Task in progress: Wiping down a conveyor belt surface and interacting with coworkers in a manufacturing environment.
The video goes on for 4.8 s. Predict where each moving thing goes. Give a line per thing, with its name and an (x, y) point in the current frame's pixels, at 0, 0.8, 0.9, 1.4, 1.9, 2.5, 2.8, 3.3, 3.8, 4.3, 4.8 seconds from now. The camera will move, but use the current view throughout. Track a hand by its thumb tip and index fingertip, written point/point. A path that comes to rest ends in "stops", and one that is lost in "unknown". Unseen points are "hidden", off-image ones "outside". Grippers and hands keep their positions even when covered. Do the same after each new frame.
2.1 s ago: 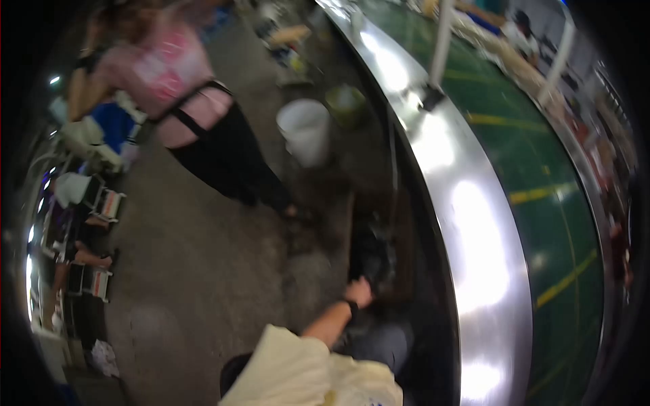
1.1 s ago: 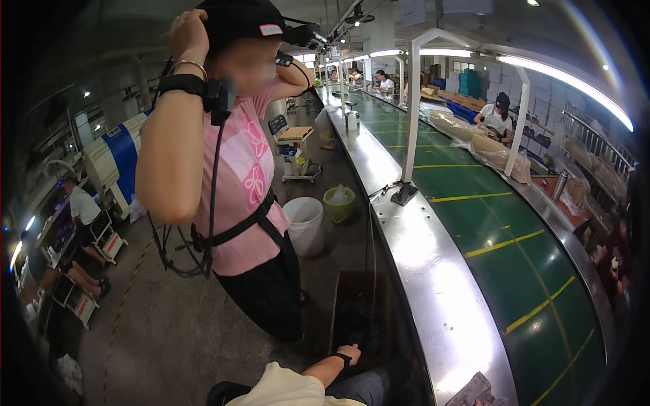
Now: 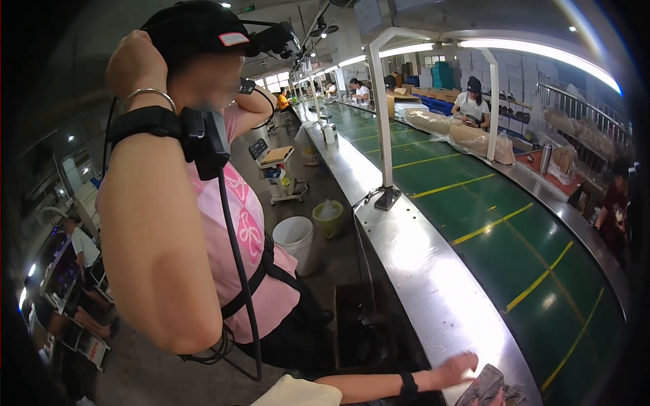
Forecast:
gray cleaning rag: (492, 391) (484, 380) (485, 380) outside (486, 405) (487, 404) (488, 405) (488, 405) (490, 404) outside (489, 394)
left hand: (474, 376)/(471, 369) (443, 367)/(441, 362) (443, 365)/(441, 361) (464, 395)/(465, 392) (466, 395)/(474, 388) (467, 394)/(468, 390) (466, 394)/(466, 389) (467, 393)/(470, 389) (468, 395)/(471, 390) (470, 397)/(472, 390) (465, 383)/(472, 376)
right hand: (476, 398)/(499, 390) (481, 401)/(496, 395) (482, 401)/(495, 396) (475, 400)/(489, 394) (474, 398)/(485, 392) (473, 397)/(484, 392) (473, 397)/(484, 392) (473, 397)/(485, 391) (474, 398)/(485, 392) stops

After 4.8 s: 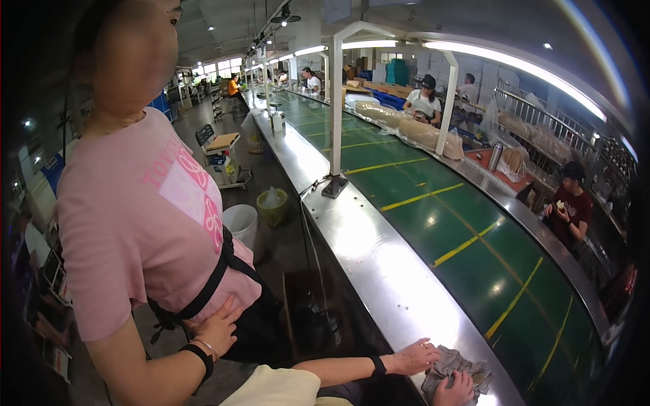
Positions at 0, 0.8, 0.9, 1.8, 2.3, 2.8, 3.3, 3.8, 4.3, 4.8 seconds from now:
gray cleaning rag: (456, 375) (457, 375) (456, 375) (458, 387) outside outside outside hidden hidden hidden
left hand: (430, 365)/(436, 358) (400, 315)/(403, 308) (402, 315)/(404, 308) (395, 311)/(401, 307) (386, 307)/(392, 304) (387, 306)/(392, 303) (394, 310)/(400, 306) stops
right hand: (447, 378)/(457, 373) (442, 377)/(457, 372) (440, 376)/(455, 369) (452, 388)/(462, 378) outside outside outside outside stops

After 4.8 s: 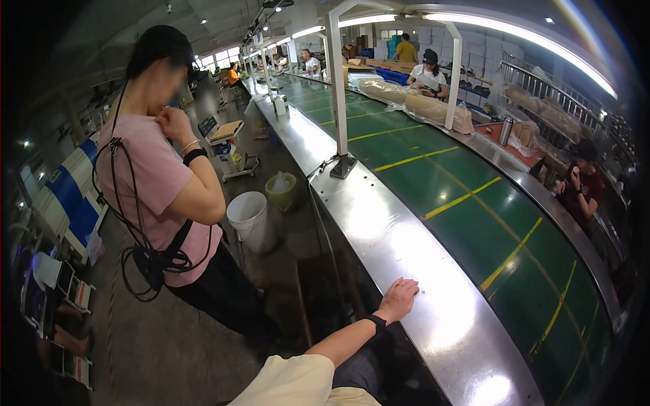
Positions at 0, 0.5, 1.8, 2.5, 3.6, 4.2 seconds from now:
gray cleaning rag: hidden outside hidden outside (564, 339) (508, 297)
left hand: (411, 295)/(416, 291) (408, 297)/(413, 292) (300, 165)/(285, 158) (420, 290)/(423, 275) (416, 292)/(421, 276) (420, 297)/(424, 281)
right hand: outside outside outside outside (551, 360)/(558, 361) (499, 323)/(500, 308)

